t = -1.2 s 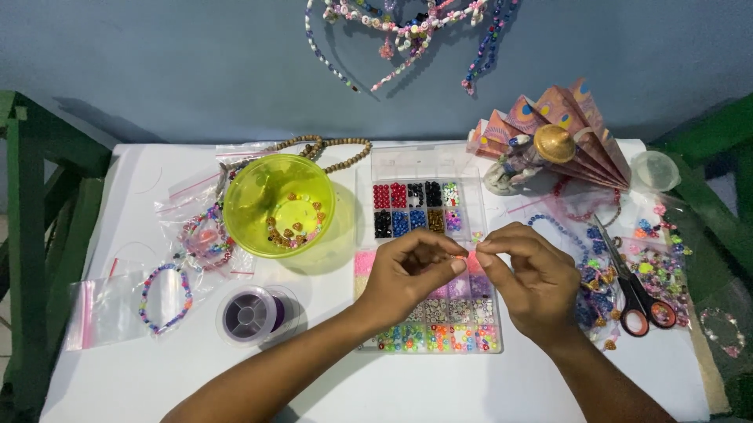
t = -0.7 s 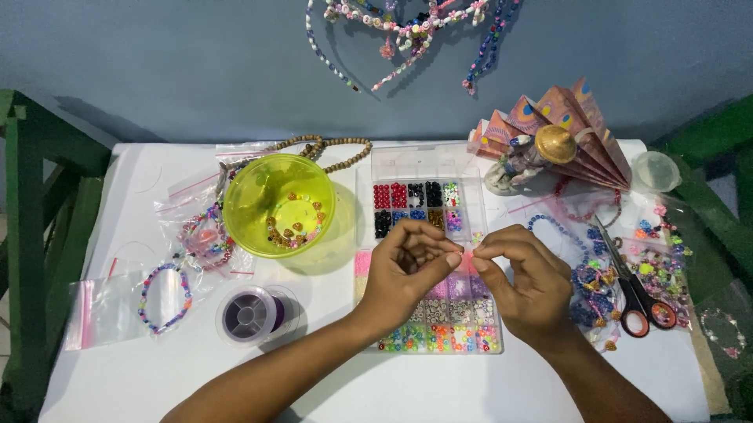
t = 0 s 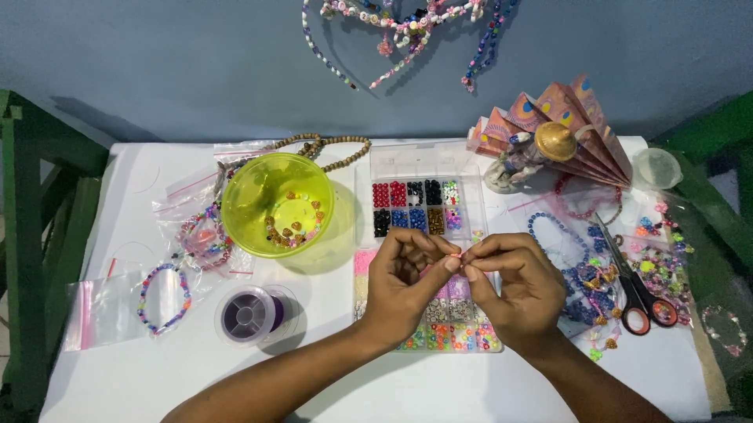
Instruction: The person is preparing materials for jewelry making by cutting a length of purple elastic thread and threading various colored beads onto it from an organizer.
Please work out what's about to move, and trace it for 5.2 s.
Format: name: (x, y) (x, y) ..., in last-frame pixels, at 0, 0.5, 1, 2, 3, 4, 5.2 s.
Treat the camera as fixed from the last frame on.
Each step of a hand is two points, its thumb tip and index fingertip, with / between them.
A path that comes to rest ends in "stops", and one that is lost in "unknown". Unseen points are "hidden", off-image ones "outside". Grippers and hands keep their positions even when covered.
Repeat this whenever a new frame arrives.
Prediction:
left hand: (454, 264)/(431, 253) (456, 266)/(431, 261) (457, 268)/(432, 263) (446, 266)/(440, 275) (457, 263)/(438, 257) stops
right hand: (471, 267)/(476, 268) (469, 269)/(475, 268) (470, 266)/(476, 265) (472, 268)/(473, 268) (462, 261)/(461, 255) (467, 257)/(466, 254) (475, 262)/(480, 267)

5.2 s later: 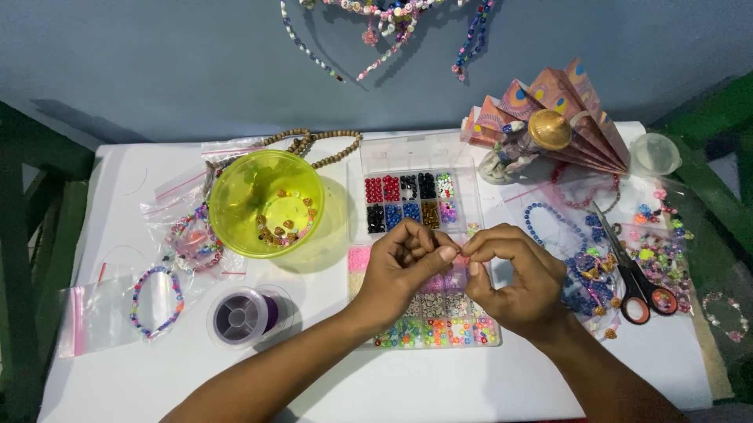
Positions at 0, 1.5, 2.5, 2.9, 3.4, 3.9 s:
black and red scissors: (629, 273) (629, 273) (629, 273) (629, 273) (637, 272) (733, 337)
thin elastic thread: (458, 250) (448, 242) (454, 252) (442, 237) (452, 247) (490, 239)
left hand: (450, 250)/(431, 251) (438, 241)/(417, 245) (453, 256)/(433, 250) (436, 240)/(412, 246) (450, 251)/(425, 256) (483, 242)/(452, 246)
right hand: (470, 256)/(474, 262) (497, 258)/(500, 223) (470, 249)/(466, 251) (611, 231)/(605, 214) (639, 306)/(648, 257) (706, 349)/(742, 291)

